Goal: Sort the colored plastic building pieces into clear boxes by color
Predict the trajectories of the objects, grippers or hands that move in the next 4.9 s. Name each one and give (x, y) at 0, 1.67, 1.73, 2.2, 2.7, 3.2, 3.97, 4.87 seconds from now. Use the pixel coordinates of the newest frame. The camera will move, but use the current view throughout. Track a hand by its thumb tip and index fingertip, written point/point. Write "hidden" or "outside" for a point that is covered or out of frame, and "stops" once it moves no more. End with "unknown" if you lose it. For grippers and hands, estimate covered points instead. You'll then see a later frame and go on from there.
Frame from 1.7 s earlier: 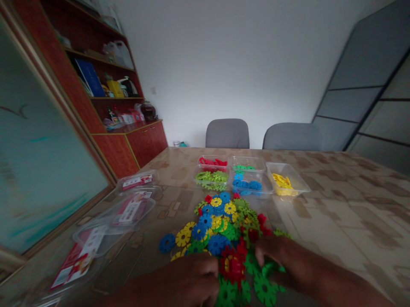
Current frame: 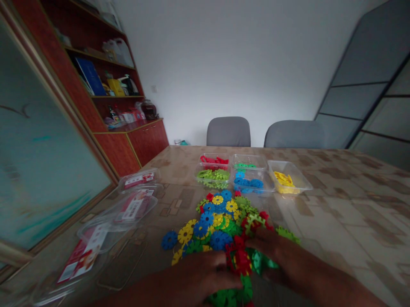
bunch of green snowflake discs: (261, 261) (279, 272) (279, 272) (247, 254) (241, 248) (238, 250) (255, 176) (248, 167)
small stack of green snowflake discs: hidden hidden hidden (221, 252) (225, 250) (229, 246) hidden hidden
right hand: (272, 271)/(245, 245) (295, 287)/(269, 269) (293, 285)/(266, 268) (248, 270)/(244, 260) (247, 263)/(234, 248) (246, 264)/(240, 249) (252, 174)/(258, 174) (275, 226)/(264, 219)

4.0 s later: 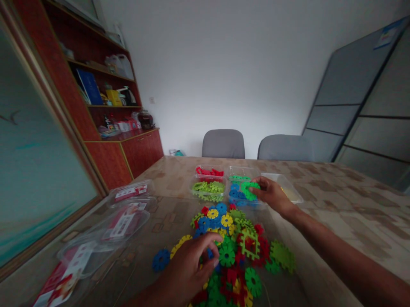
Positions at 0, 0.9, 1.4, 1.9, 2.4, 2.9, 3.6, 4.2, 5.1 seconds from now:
bunch of green snowflake discs: (250, 189) (243, 180) stops
lime green toothed square plate: hidden hidden hidden hidden hidden (243, 232) (242, 231) (248, 234) (245, 241)
left hand: (214, 262)/(222, 247) (197, 226)/(199, 212) (199, 225)/(204, 218) (218, 232)/(221, 219) (216, 237)/(223, 218) (210, 225)/(216, 220) (215, 234)/(215, 235) (218, 238)/(220, 242) (228, 258)/(236, 241)
right hand: (247, 187)/(252, 186) (270, 241)/(259, 234) (258, 225)/(250, 223) (245, 234)/(239, 233) (247, 235)/(235, 224) (254, 225)/(249, 230) (249, 235)/(243, 228) (254, 233)/(256, 231) (251, 239)/(254, 242)

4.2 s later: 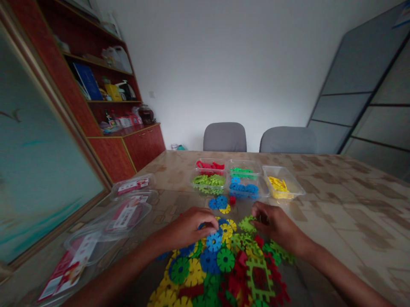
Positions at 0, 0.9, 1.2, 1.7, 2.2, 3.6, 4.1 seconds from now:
lime green toothed square plate: (247, 225) (245, 232) (256, 245) (259, 283) (257, 284) (212, 181) (212, 181)
lime green square frame: (259, 279) (259, 279) (259, 279) (265, 297) (263, 297) (210, 188) (210, 188)
left hand: (216, 229)/(219, 233) (226, 248)/(235, 232) (231, 257)/(238, 252) (236, 263)/(243, 259) (235, 266)/(242, 259) (202, 179)/(206, 180) (207, 180)/(212, 181)
right hand: (253, 225)/(256, 223) (250, 231)/(253, 233) (261, 241)/(261, 241) (274, 287)/(262, 274) (270, 293)/(257, 275) (250, 235)/(247, 236) (259, 229)/(253, 229)

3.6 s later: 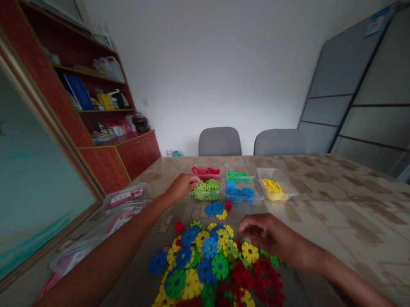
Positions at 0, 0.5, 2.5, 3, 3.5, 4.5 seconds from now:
handful of green snowflake discs: (220, 266) (220, 266) hidden (232, 278) hidden hidden
green snowflake disc: (175, 282) (175, 282) hidden (189, 262) (192, 269) (196, 262)
right hand: (247, 240)/(243, 241) (255, 233)/(250, 233) unknown

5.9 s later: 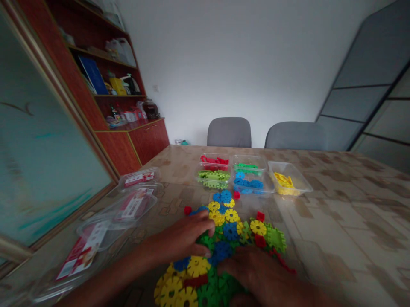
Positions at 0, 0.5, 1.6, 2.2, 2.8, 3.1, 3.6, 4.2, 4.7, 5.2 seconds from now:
handful of green snowflake discs: hidden (244, 280) (243, 229) (234, 237) (258, 173) (246, 167) stops
green snowflake disc: (206, 241) (204, 238) (216, 232) (222, 235) hidden hidden hidden hidden hidden hidden
bunch of blue snowflake discs: hidden hidden hidden hidden hidden hidden (201, 214) (198, 216) (199, 222) (199, 231)
yellow snowflake disc: hidden hidden hidden hidden hidden hidden hidden (218, 218) (218, 218) (227, 222)
left hand: (207, 259)/(210, 240) (205, 253)/(210, 235) (219, 242)/(219, 238) (230, 250)/(217, 232) (215, 222)/(221, 212) (212, 222)/(218, 214) (201, 215)/(208, 211) (198, 227)/(204, 211) (200, 234)/(207, 212) (193, 244)/(205, 230)

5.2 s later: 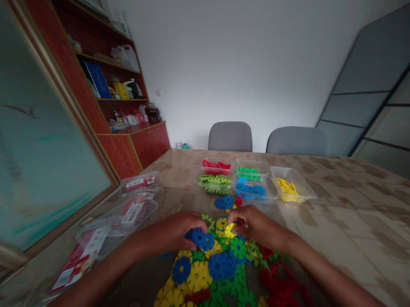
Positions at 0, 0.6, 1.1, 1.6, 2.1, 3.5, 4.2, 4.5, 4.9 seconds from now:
bunch of blue snowflake discs: (201, 239) (206, 243) (195, 253) (189, 249) hidden hidden hidden hidden hidden
yellow snowflake disc: (230, 229) (223, 224) (221, 220) (220, 221) (220, 223) (226, 227) (225, 228) (247, 265) (247, 265)
yellow snowflake disc: hidden (213, 251) (213, 251) (213, 251) (213, 251) (212, 238) (215, 240) (213, 243) (207, 244)
left hand: (195, 253)/(207, 238) (205, 263)/(214, 241) (200, 262)/(209, 242) (191, 257)/(200, 251) (208, 258)/(214, 242) (210, 242)/(209, 239) (211, 245)/(216, 233) (208, 246)/(208, 242) (201, 242)/(205, 239)
right hand: (233, 231)/(230, 232) (225, 224)/(219, 217) (222, 220)/(218, 217) (223, 221)/(223, 220) (220, 225)/(221, 220) (228, 232)/(225, 226) (226, 222)/(226, 226) (233, 232)/(243, 239) (224, 241)/(217, 225)

